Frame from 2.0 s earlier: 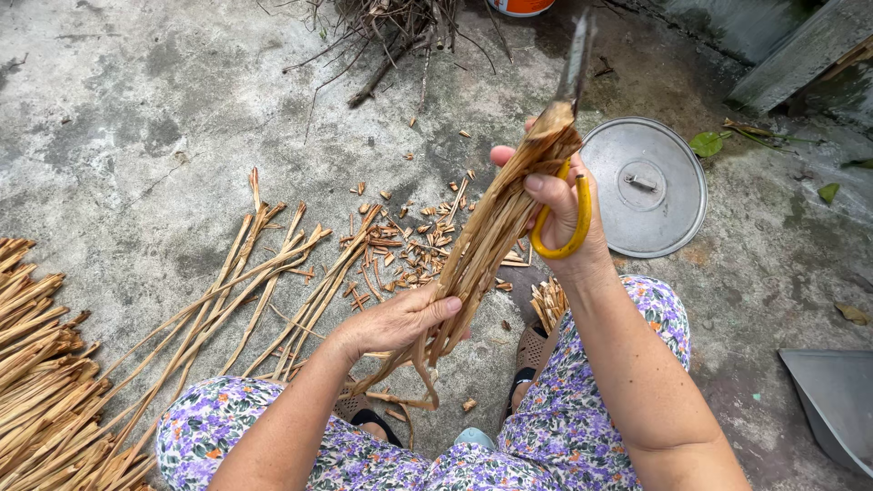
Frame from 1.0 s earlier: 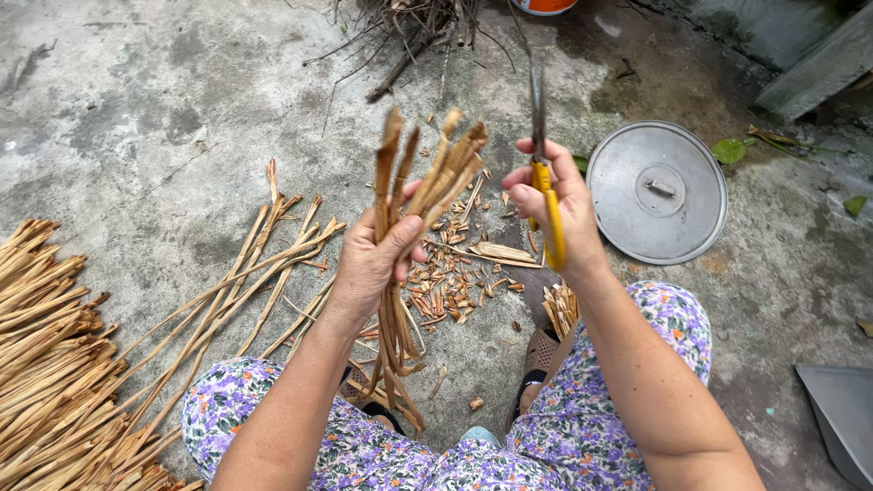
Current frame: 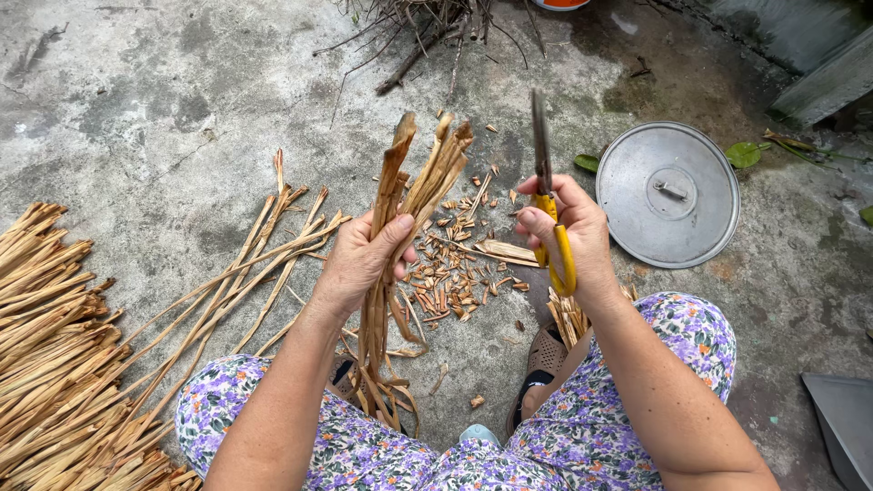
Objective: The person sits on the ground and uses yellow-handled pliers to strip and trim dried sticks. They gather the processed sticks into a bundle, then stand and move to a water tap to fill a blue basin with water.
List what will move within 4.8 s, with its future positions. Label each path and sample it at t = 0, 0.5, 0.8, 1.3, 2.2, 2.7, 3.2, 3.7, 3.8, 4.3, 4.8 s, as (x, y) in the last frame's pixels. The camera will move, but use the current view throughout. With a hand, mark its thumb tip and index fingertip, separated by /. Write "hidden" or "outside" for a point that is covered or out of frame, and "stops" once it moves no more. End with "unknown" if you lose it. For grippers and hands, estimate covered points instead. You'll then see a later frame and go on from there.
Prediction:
yellow-handled scissors: (547, 205) (515, 233) (493, 254) (515, 225) (543, 205) (468, 248) (459, 253) (658, 154) (718, 145) (563, 179) (507, 209)
bundle of dried stalks: (389, 243) (381, 243) (377, 241) (385, 244) (396, 257) (399, 260) (401, 262) (368, 257) (351, 249) (379, 261) (414, 249)
short torn stalk piece: hidden hidden hidden hidden hidden hidden hidden (545, 186) (580, 170) (509, 281) (509, 281)
left hand: (408, 218)/(416, 227) (397, 219)/(406, 223) (388, 218)/(391, 229) (394, 228)/(406, 217) (423, 275)/(425, 260) (433, 260)/(435, 255) (436, 257)/(438, 256) (405, 247)/(409, 242) (384, 240)/(386, 236) (411, 256)/(416, 244) (455, 252)/(446, 236)
right hand: (521, 212)/(525, 193) (481, 251)/(491, 206) (463, 279)/(469, 225) (484, 238)/(491, 205) (517, 201)/(531, 177) (472, 252)/(462, 230) (457, 261)/(451, 237) (612, 154)/(637, 140) (672, 143)/(708, 127) (535, 186)/(550, 163) (472, 228)/(490, 189)

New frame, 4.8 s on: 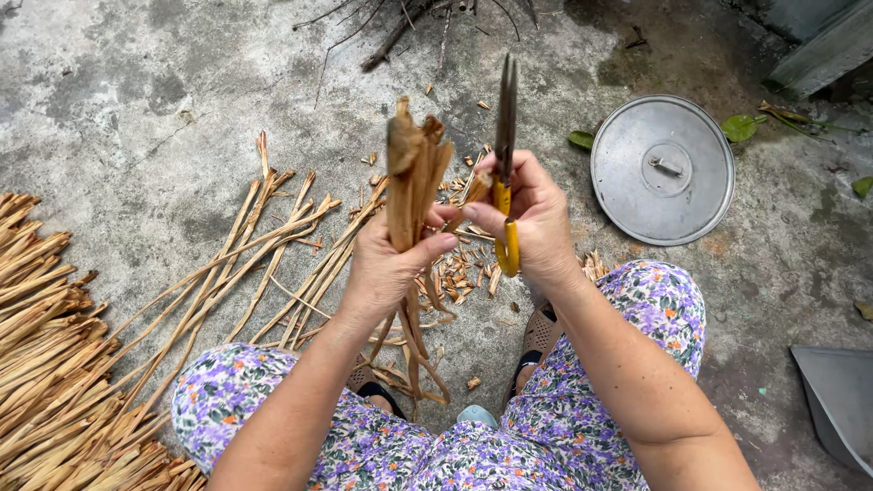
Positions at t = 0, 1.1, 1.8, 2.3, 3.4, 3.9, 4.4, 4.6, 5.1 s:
yellow-handled scissors: (502, 191) (459, 236) (480, 227) (465, 240) (466, 229) (490, 220) (468, 235) (474, 227) (507, 220)
bundle of dried stalks: (406, 235) (402, 232) (396, 230) (401, 235) (403, 237) (413, 247) (410, 254) (407, 252) (402, 251)
left hand: (449, 238)/(439, 220) (427, 204)/(426, 198) (392, 197)/(417, 179) (405, 205)/(427, 202) (428, 219)/(429, 211) (427, 230)/(450, 234) (408, 222)/(442, 265) (391, 206)/(443, 237) (418, 233)/(438, 233)
right hand: (466, 212)/(484, 171) (421, 256)/(442, 195) (446, 257)/(467, 182) (439, 272)/(443, 213) (435, 245)/(450, 207) (458, 233)/(461, 195) (444, 256)/(442, 214) (450, 245)/(451, 206) (476, 247)/(480, 187)

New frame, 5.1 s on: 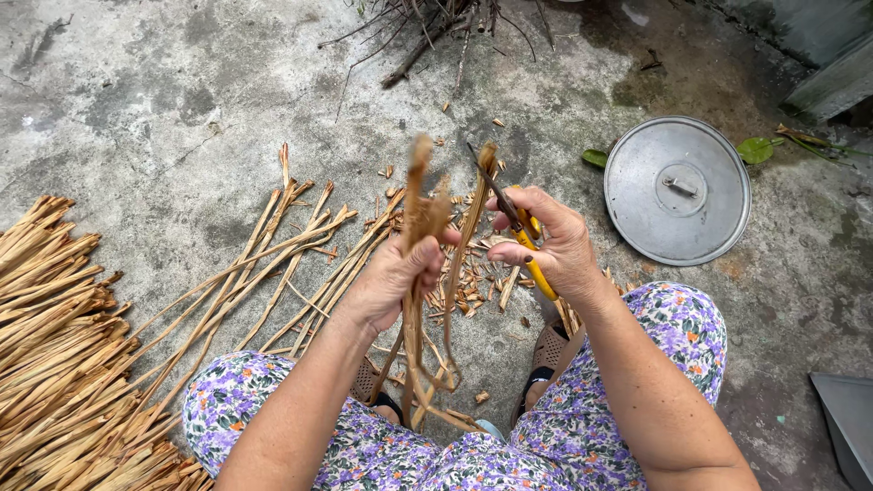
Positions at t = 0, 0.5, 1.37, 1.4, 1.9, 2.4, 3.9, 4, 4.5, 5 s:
yellow-handled scissors: (520, 235) (480, 245) (473, 246) (473, 247) (476, 245) (504, 229) (462, 245) (461, 244) (466, 235) (491, 215)
bundle of dried stalks: (416, 262) (403, 248) (404, 246) (404, 247) (402, 247) (425, 250) (412, 248) (411, 249) (411, 248) (417, 242)
left hand: (432, 245)/(452, 245) (426, 222)/(426, 214) (435, 222)/(430, 215) (434, 223)/(429, 215) (433, 223)/(428, 217) (451, 225)/(442, 215) (430, 213)/(426, 202) (429, 212)/(425, 203) (432, 218)/(432, 212) (420, 205)/(430, 193)
right hand: (488, 260)/(495, 202) (445, 271)/(462, 210) (442, 263)/(455, 229) (442, 265)/(457, 230) (447, 253)/(454, 233) (464, 238)/(482, 200) (429, 263)/(456, 218) (431, 256)/(449, 222) (434, 255)/(458, 224) (455, 232)/(470, 191)

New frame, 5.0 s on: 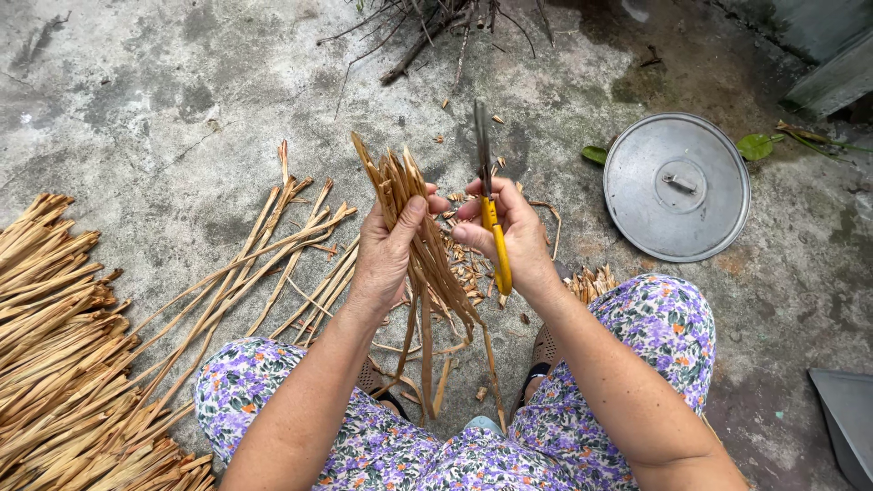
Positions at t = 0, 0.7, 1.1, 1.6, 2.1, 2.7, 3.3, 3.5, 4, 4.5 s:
yellow-handled scissors: (490, 211) (483, 261) (548, 298) (597, 327) (632, 346) (685, 313) (755, 270) (755, 259) (671, 248) (607, 178)
bundle of dried stalks: (416, 239) (455, 208) (665, 330) outside hidden hidden hidden hidden hidden hidden
bundle of dried stalks: (325, 293) (325, 293) (325, 293) (325, 293) (325, 293) (325, 293) (269, 215) (215, 163) (195, 167) (349, 136)
left hand: (419, 201)/(429, 189) (466, 243)/(426, 151) (459, 226)/(466, 210) (415, 237)/(408, 207) (309, 240)/(298, 225) (327, 282)/(321, 271) (351, 275)/(346, 264) (309, 255)/(307, 241) (319, 235)/(312, 231) (406, 121)/(390, 91)
right hand: (454, 228)/(468, 187) (445, 232)/(450, 203) unknown

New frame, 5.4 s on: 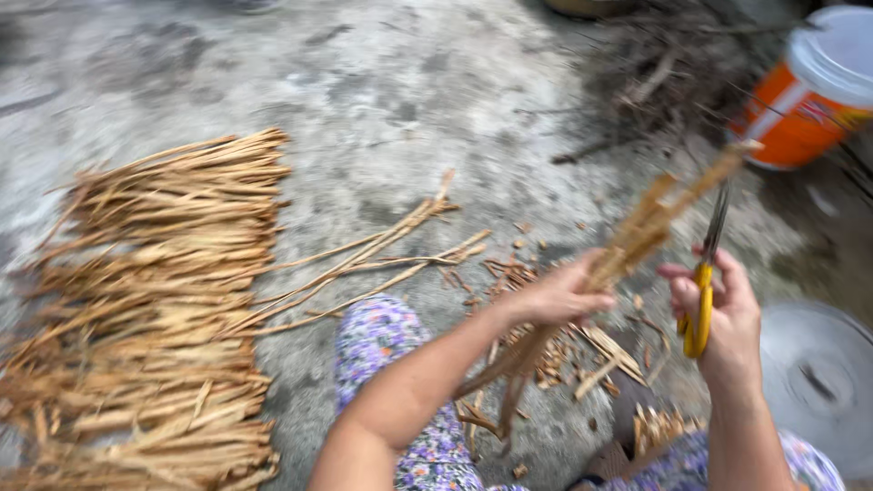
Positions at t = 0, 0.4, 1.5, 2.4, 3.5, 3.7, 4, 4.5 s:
yellow-handled scissors: (704, 280) (746, 327) (683, 312) (635, 335) (611, 334) (609, 333) (610, 327) (657, 332)
bundle of dried stalks: (593, 280) (573, 327) (587, 319) (563, 284) (570, 289) (568, 288) (571, 289) (586, 308)
left hand: (621, 304)/(614, 248) (573, 367)/(595, 329) (604, 330)/(606, 323) (576, 277)/(580, 264) (588, 292)/(587, 279) (585, 287)/(585, 276) (588, 286)/(589, 279) (612, 313)/(608, 298)
right hand: (678, 280)/(694, 249) (706, 327)/(735, 277) (644, 315)/(678, 284) (596, 337)/(640, 293) (570, 335)/(617, 291) (568, 331)/(607, 292) (579, 328)/(602, 299) (616, 320)/(649, 300)

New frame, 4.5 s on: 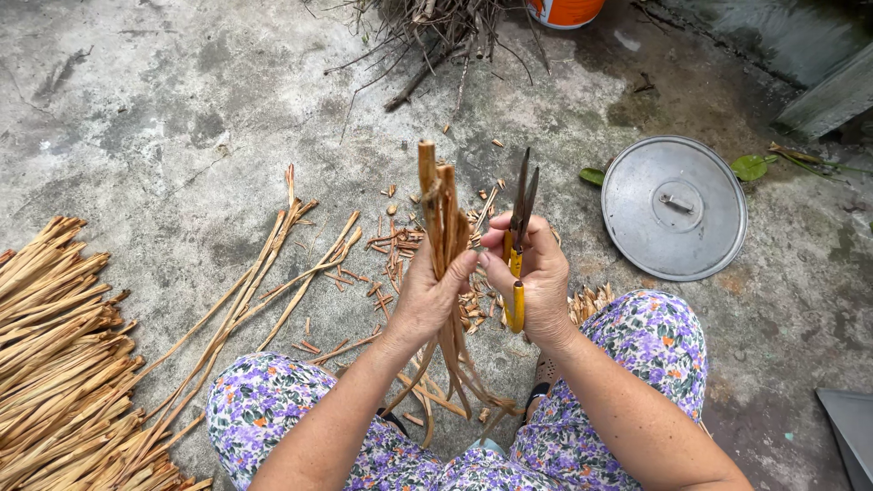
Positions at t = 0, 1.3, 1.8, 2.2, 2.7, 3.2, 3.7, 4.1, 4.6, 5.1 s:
yellow-handled scissors: (516, 252) (532, 231) (478, 265) (474, 265) (504, 260) (518, 224) (498, 239) (479, 263) (468, 267) (487, 257)
bundle of dried stalks: (443, 266) (447, 273) (419, 260) (422, 261) (438, 267) (453, 279) (433, 267) (417, 269) (414, 265) (424, 266)
left hand: (473, 254)/(469, 237) (474, 272)/(478, 254) (443, 245)/(441, 234) (445, 243)/(444, 236) (458, 247)/(465, 240) (472, 258)/(481, 235) (474, 261)/(469, 254) (438, 242)/(436, 233) (444, 243)/(444, 237) (446, 247)/(447, 241)
right hand: (479, 259)/(496, 227) (500, 244)/(508, 210) (442, 289)/(475, 221) (443, 283)/(466, 229) (471, 261)/(485, 228) (485, 228)/(504, 196) (471, 245)/(479, 209) (444, 287)/(473, 215) (437, 292)/(459, 226) (459, 262)/(465, 235)

